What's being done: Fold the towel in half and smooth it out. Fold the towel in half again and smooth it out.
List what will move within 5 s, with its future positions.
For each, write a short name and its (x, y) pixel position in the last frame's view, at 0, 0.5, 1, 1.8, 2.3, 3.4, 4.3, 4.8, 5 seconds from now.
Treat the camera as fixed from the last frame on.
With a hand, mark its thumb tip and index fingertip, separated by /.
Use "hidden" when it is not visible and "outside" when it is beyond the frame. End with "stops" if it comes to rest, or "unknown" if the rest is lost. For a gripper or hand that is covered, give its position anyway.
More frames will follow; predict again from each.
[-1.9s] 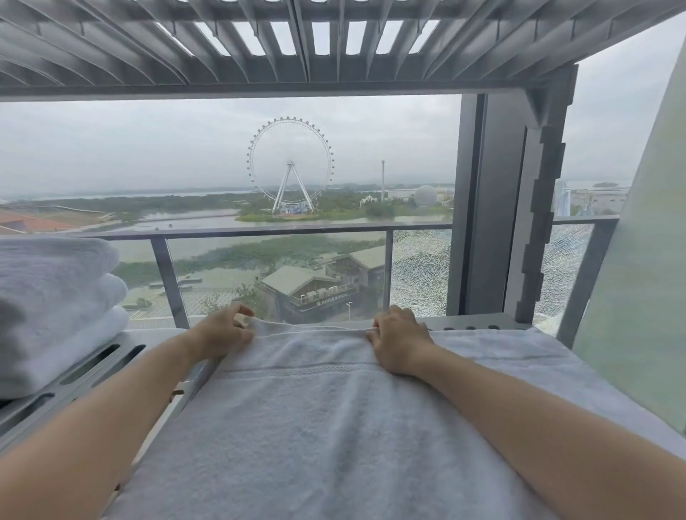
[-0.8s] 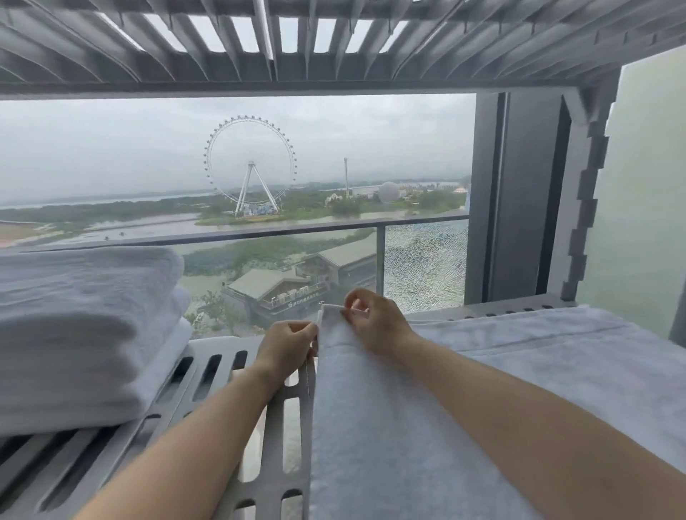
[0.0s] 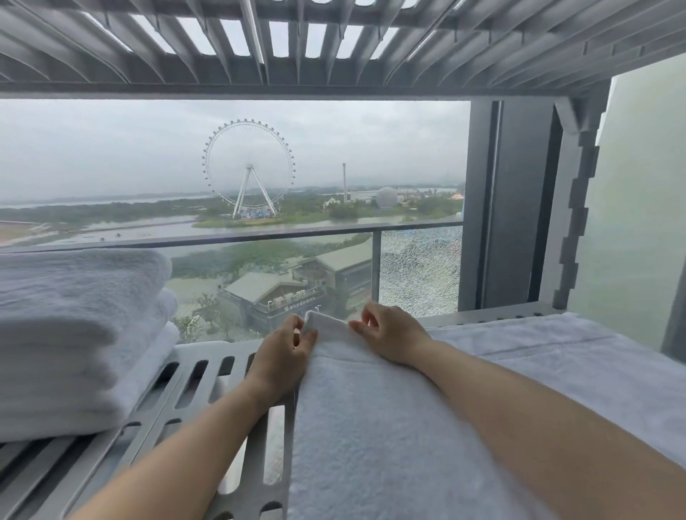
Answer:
white towel: (423, 440) (428, 422) (434, 427) (486, 476) outside outside outside outside outside
left hand: (314, 327)/(309, 337) (299, 322)/(294, 338) (302, 327)/(286, 335) (383, 389)/(371, 350) (358, 422)/(362, 417) outside unknown
right hand: (349, 320)/(366, 325) (385, 316)/(392, 321) (378, 313)/(388, 306) (437, 417)/(418, 381) (465, 442)/(446, 429) outside unknown

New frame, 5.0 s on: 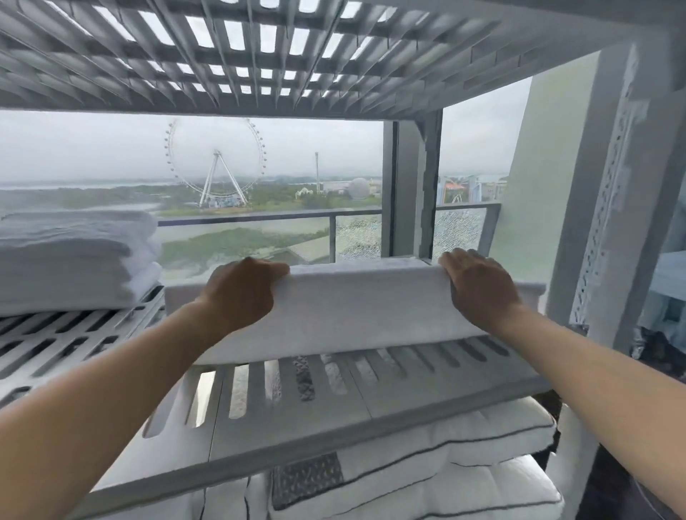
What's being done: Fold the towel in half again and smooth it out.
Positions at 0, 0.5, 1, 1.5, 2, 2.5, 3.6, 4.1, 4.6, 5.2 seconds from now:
white towel: (359, 309) (350, 305) (347, 309) (348, 311) (342, 317) (338, 313) (322, 312) (321, 313) (325, 312) (328, 317)
left hand: (258, 281)/(277, 284) (307, 298)/(315, 293) (306, 314)/(311, 298) (302, 316)/(301, 304) (325, 287)/(325, 282) (316, 282)/(309, 280) (291, 266)/(283, 268) (277, 265)/(272, 267) (288, 268)/(271, 272) (293, 268)/(280, 269)
right hand: (460, 272)/(448, 268) (399, 288)/(395, 287) (397, 295)/(389, 286) (387, 293)/(380, 284) (327, 290)/(318, 282) (345, 274)/(337, 271) (343, 263)/(345, 262) (342, 259)/(345, 259) (343, 256)/(360, 262) (355, 259)/(369, 263)

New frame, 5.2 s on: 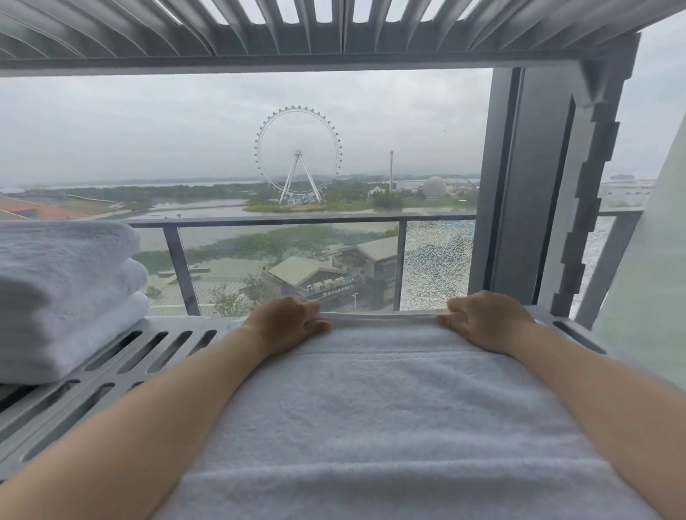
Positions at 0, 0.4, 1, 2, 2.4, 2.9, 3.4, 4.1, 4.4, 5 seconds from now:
white towel: (381, 423) (395, 444) (395, 475) (394, 429) (394, 449) (411, 449) (423, 452) (397, 442) (440, 458) (450, 454)
left hand: (329, 321)/(310, 317) (370, 385)/(351, 395) (337, 479)/(300, 481) (330, 412)/(287, 416) (355, 438)/(369, 404) (389, 495)/(407, 406) (523, 420)/(486, 412) (523, 470)/(497, 396) (442, 500)/(417, 410) (272, 466)/(285, 420)
right hand: (436, 314)/(461, 323) (415, 360)/(428, 364) (457, 463)/(529, 459) (463, 408)/(521, 421) (422, 419)/(422, 414) (442, 474)/(409, 403) (529, 423)/(537, 415) (539, 454)/(505, 387) (545, 471)/(503, 404) (286, 475)/(290, 421)

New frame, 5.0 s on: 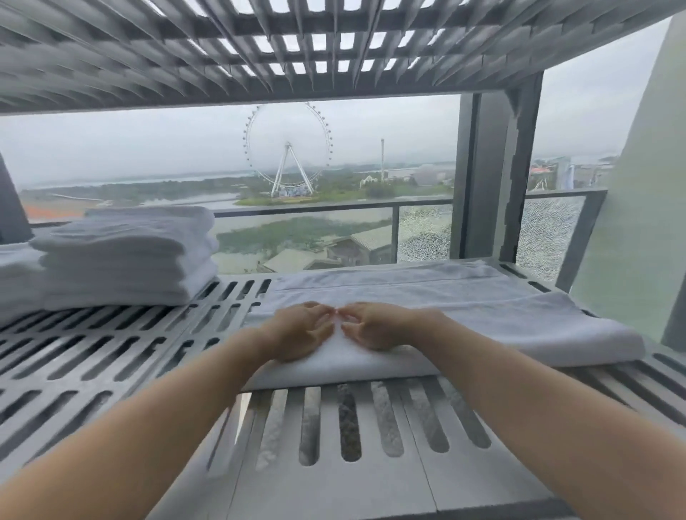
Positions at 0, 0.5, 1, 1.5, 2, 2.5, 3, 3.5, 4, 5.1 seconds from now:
white towel: (423, 316) (408, 316) (403, 327) (406, 325) (397, 320) (406, 328) (407, 321) (393, 322) stops
left hand: (331, 323)/(333, 310) (293, 314)/(280, 316) (345, 320)/(348, 300) (407, 316)/(403, 293) (470, 305)/(457, 285) (437, 298)/(417, 282) (401, 292)/(374, 306) (374, 272)/(370, 267) (370, 272)/(355, 266) (296, 265)/(319, 261)
right hand: (340, 325)/(336, 310) (323, 306)/(332, 304) (348, 309)/(356, 298) (417, 310)/(417, 291) (479, 305)/(474, 289) (459, 291)/(453, 280) (416, 291)/(449, 296) (412, 272)/(406, 259) (413, 273)/(408, 250) (486, 268)/(469, 262)

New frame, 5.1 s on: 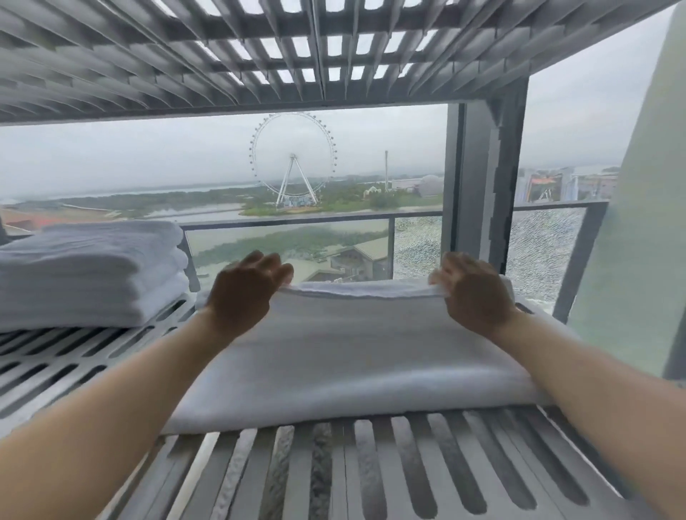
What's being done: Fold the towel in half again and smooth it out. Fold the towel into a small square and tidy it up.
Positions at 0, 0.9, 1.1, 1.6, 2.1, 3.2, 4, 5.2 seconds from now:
white towel: (359, 348) (374, 383) (381, 379) (392, 380) (392, 378) (379, 382) (396, 377) (379, 387)
left hand: (251, 287)/(277, 282) (229, 419)/(236, 404) (281, 441)/(283, 392) (356, 405)/(325, 396) (438, 339)/(444, 328) (411, 365)/(406, 332) (297, 392)/(304, 353) (237, 403)/(275, 355)
right hand: (462, 290)/(444, 283) (547, 369)/(511, 358) (537, 365)/(489, 357) (576, 378)/(532, 363) (474, 326)/(457, 318) (457, 350)/(449, 327) (323, 382)/(314, 356) (288, 357)/(297, 336)

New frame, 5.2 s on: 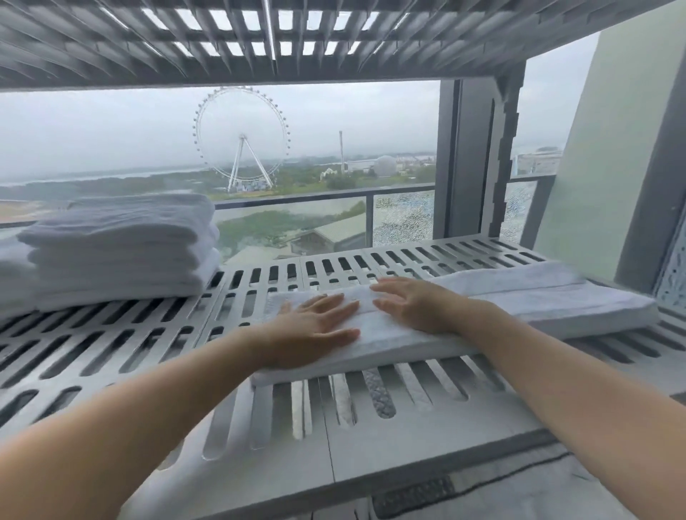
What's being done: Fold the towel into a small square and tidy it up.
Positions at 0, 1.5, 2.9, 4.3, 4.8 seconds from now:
white towel: (461, 311) (428, 319) (508, 306) (498, 295) (491, 297)
left hand: (355, 333)/(359, 300) (246, 356)/(281, 323) (501, 273)/(511, 252) (431, 302)/(468, 267) (431, 308)/(429, 270)
right hand: (373, 299)/(368, 286) (289, 349)/(308, 355) (543, 307)/(529, 268) (556, 288)/(542, 287) (533, 278)/(515, 246)

